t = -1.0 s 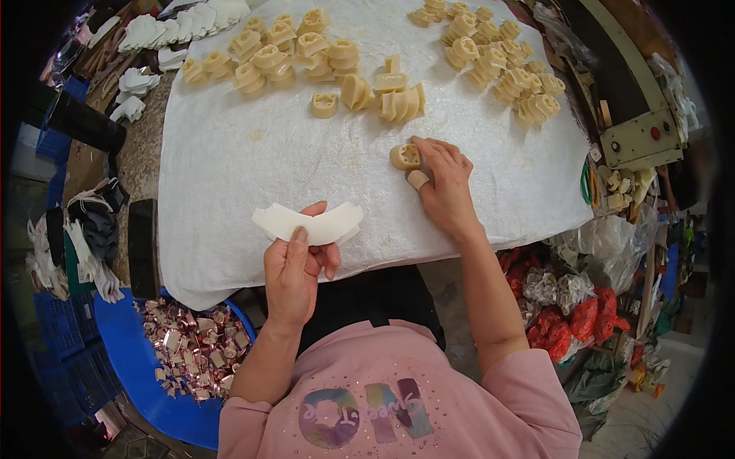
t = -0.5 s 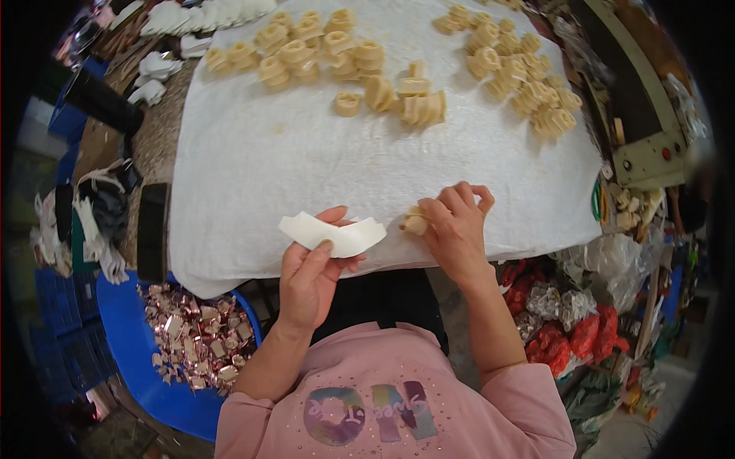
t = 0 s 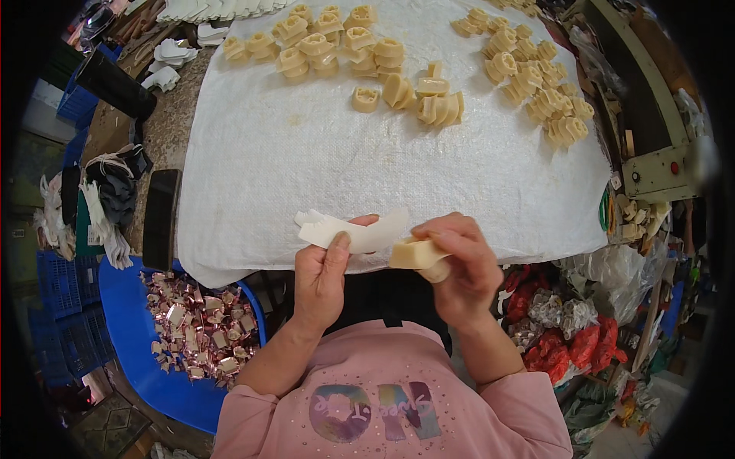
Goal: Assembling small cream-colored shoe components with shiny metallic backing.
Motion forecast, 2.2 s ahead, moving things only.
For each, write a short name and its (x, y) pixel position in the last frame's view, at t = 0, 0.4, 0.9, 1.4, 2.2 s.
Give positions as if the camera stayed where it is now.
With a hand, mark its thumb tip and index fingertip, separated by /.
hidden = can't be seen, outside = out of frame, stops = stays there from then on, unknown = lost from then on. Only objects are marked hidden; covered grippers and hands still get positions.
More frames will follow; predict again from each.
cream plastic heel piece: (416, 254) (394, 265) (388, 253) (382, 245) (397, 257)
curved white cover strip: (356, 238) (349, 246) (353, 245) (372, 243) (389, 254)
left hand: (340, 236)/(367, 220) (354, 250)/(384, 231) (356, 249)/(380, 227) (364, 247)/(369, 239) (398, 259)/(389, 252)
right hand: (412, 257)/(430, 233) (402, 261)/(406, 252) (396, 255)/(398, 244) (402, 266)/(400, 268) (402, 272)/(400, 259)

